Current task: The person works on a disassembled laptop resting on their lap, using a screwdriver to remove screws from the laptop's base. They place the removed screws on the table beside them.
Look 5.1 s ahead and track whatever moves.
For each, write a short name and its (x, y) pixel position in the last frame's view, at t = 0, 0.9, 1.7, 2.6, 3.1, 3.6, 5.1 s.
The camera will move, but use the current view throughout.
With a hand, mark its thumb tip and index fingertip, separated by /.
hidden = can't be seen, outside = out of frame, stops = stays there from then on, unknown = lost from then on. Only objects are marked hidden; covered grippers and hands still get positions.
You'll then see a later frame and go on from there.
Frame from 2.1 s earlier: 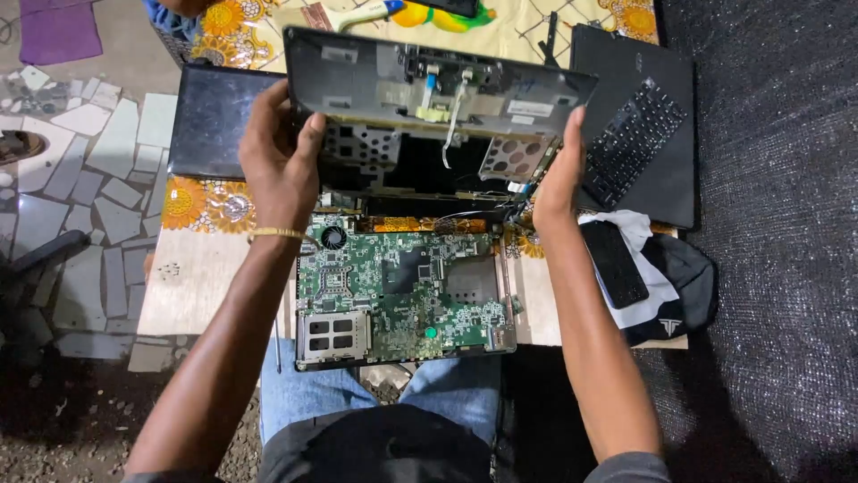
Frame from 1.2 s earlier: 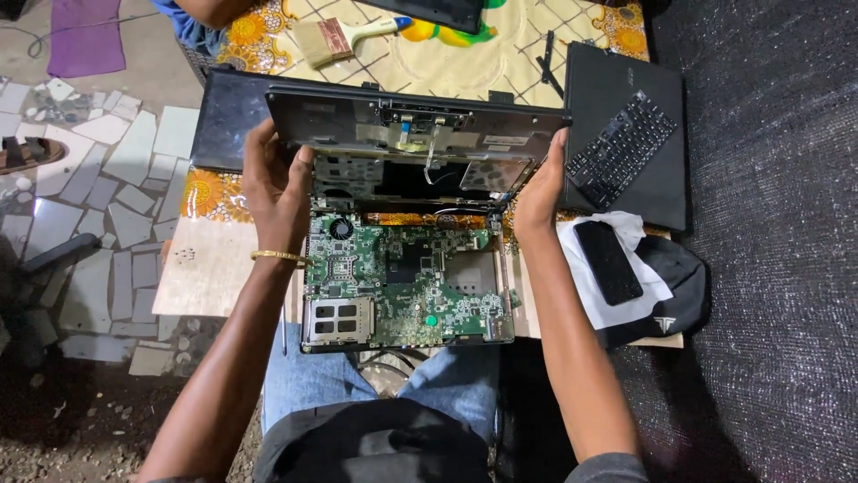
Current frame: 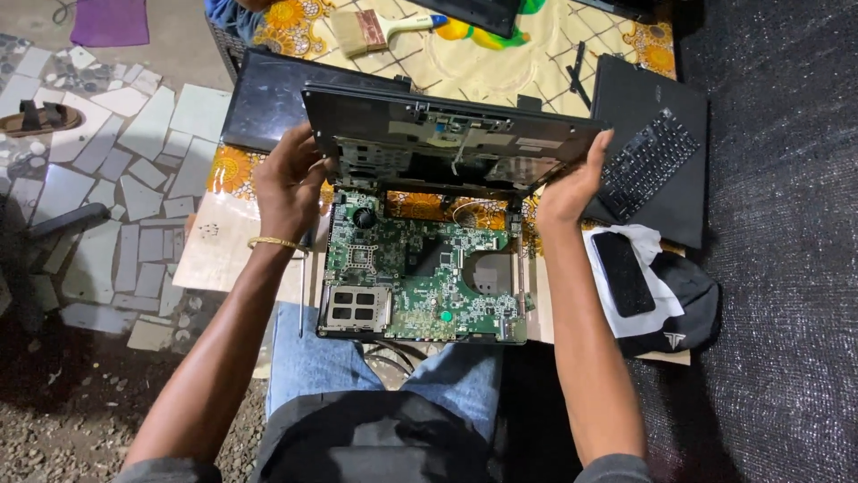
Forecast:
dark gray Acer laptop without keyboard: (432, 215) (434, 220) (434, 258) (425, 267) stops
left hand: (331, 164)/(324, 121) (335, 165)/(328, 130) (342, 235)/(341, 216) (328, 271)/(344, 263) (314, 264)/(324, 252) (357, 343)/(336, 291) (413, 303)/(436, 286)
right hand: (612, 139)/(614, 132) (623, 174)/(613, 153) (580, 295)/(573, 239) (521, 325)/(533, 304) (521, 332)/(552, 298) (496, 353)/(530, 315) (492, 344)/(527, 317)

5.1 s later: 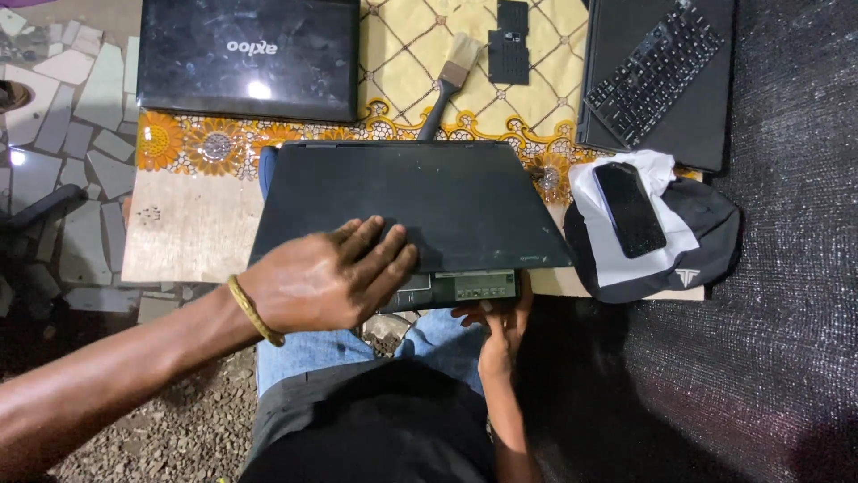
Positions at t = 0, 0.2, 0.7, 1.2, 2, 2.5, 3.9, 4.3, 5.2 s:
dark gray Acer laptop without keyboard: (405, 221) (404, 219) (402, 196) (400, 171) (397, 170) (390, 171) (396, 160) stops
left hand: (385, 277)/(410, 254) (372, 229)/(418, 218) (400, 52)/(394, 65) outside (355, 305)/(371, 273) (394, 299)/(423, 267) (368, 345)/(377, 334) stops
right hand: (487, 301)/(525, 267) (485, 302)/(521, 266) (484, 302)/(521, 266) (485, 304)/(523, 266) (509, 294)/(523, 270) (448, 290)/(537, 284) (540, 175)/(541, 156) (548, 180)/(558, 167) (561, 191)/(556, 202)

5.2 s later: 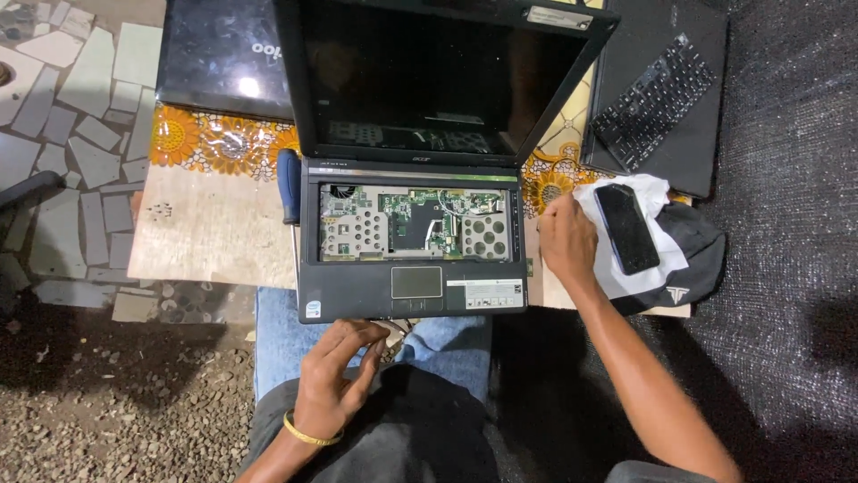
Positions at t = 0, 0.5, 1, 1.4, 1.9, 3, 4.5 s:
blue-handled screwdriver: (290, 205) (290, 205) (290, 205) (282, 196) (147, 236) (315, 362) (369, 353)
left hand: (377, 347)/(387, 334) (362, 349)/(371, 339) (285, 238)/(276, 227) (287, 197)/(271, 190) (132, 213)/(132, 196) (258, 398)/(319, 375) (319, 396)/(352, 379)
right hand: (560, 208)/(554, 219) (571, 212)/(582, 209) (543, 266)/(539, 257) (503, 276)/(499, 257) (487, 283)/(485, 267) (452, 316)/(436, 329) (453, 314)/(443, 340)

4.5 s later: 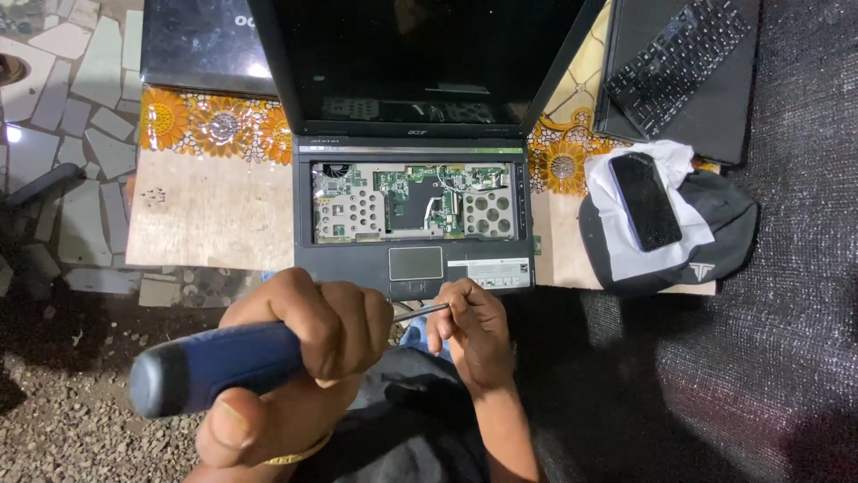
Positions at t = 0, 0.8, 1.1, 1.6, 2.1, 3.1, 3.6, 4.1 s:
blue-handled screwdriver: (261, 356) (273, 366) (275, 341) (287, 334) (290, 333) (383, 228) (529, 177) (535, 175)
left hand: (251, 397)/(323, 370) (250, 452)/(347, 385) (264, 392)/(335, 361) (285, 387)/(344, 355) (289, 383)/(345, 353) (387, 239)/(405, 251) (563, 173)/(550, 197) (564, 173)/(553, 192)
right hand: (455, 296)/(446, 323) (452, 295)/(452, 325) (449, 293)/(442, 326) (453, 290)/(449, 317) (455, 290)/(446, 325) (526, 246)/(544, 232) (507, 245)/(532, 221) (510, 246)/(529, 227)

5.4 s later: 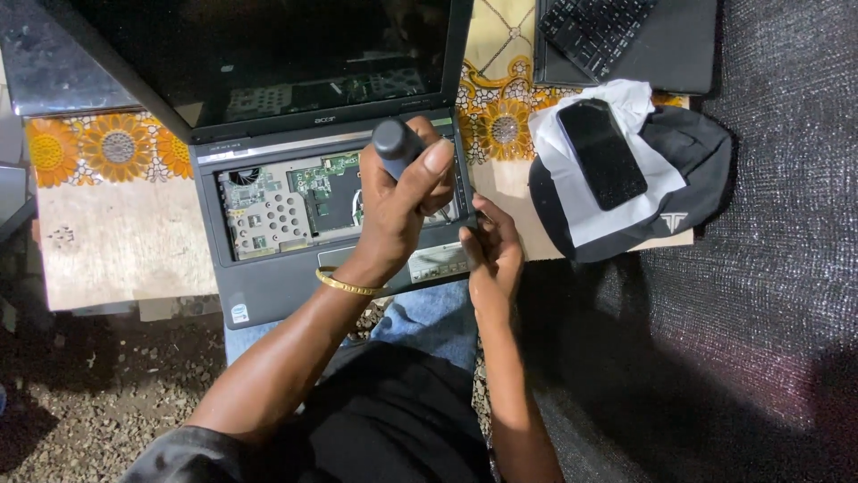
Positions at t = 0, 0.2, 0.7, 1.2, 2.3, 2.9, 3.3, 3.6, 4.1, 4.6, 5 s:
blue-handled screwdriver: (404, 158) (409, 155) (405, 150) (240, 203) (380, 364) (371, 373) (388, 350) (328, 313) (266, 311) (277, 295) (156, 367)
small metal magnet with screws: hidden hidden hidden (518, 194) (460, 304) (413, 337) (408, 328) (506, 266) (504, 213) (470, 217) (470, 217)
left hand: (444, 147)/(442, 173) (450, 141)/(447, 171) (451, 134)/(450, 166) (240, 185)/(293, 216) (439, 334)/(433, 325) (433, 336)/(422, 323) (422, 327)/(418, 308) (377, 287)/(374, 284) (328, 282)/(325, 286) (323, 270)/(331, 286) (234, 333)/(231, 321)
right hand: (461, 229)/(478, 205) (463, 226)/(475, 204) (447, 227)/(454, 221) (487, 188)/(492, 167) (479, 299)/(479, 279) (458, 318)/(467, 301) (446, 316)/(448, 297) (491, 242)/(499, 234) (509, 206)/(511, 194) (332, 273)/(336, 263) (386, 275)/(387, 281)

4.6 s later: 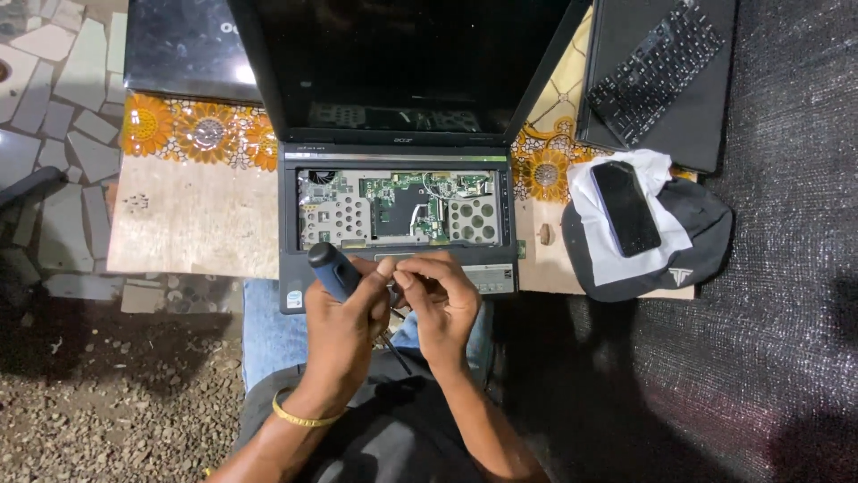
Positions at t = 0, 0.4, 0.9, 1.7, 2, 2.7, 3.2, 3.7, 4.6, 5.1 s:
blue-handled screwdriver: (345, 282) (285, 313) (180, 437) (185, 420) (219, 430) (314, 321) (489, 194) (497, 193) (566, 215) (566, 216)
left hand: (389, 265)/(394, 281) (356, 294)/(347, 285) (260, 436)/(282, 392) (254, 429)/(272, 386) (309, 432)/(304, 387) (404, 289)/(380, 288) (552, 181)/(540, 179) (555, 183)/(543, 183) (580, 238)/(569, 199) (581, 255)/(559, 185)
right hand: (398, 269)/(401, 261) (448, 277)/(443, 284) (453, 308)/(439, 324) (450, 307)/(439, 329) (447, 306)/(441, 329) (502, 257)/(505, 241) (493, 236)/(515, 210) (496, 242)/(509, 218) (582, 224)/(590, 196) (576, 206)/(592, 191)

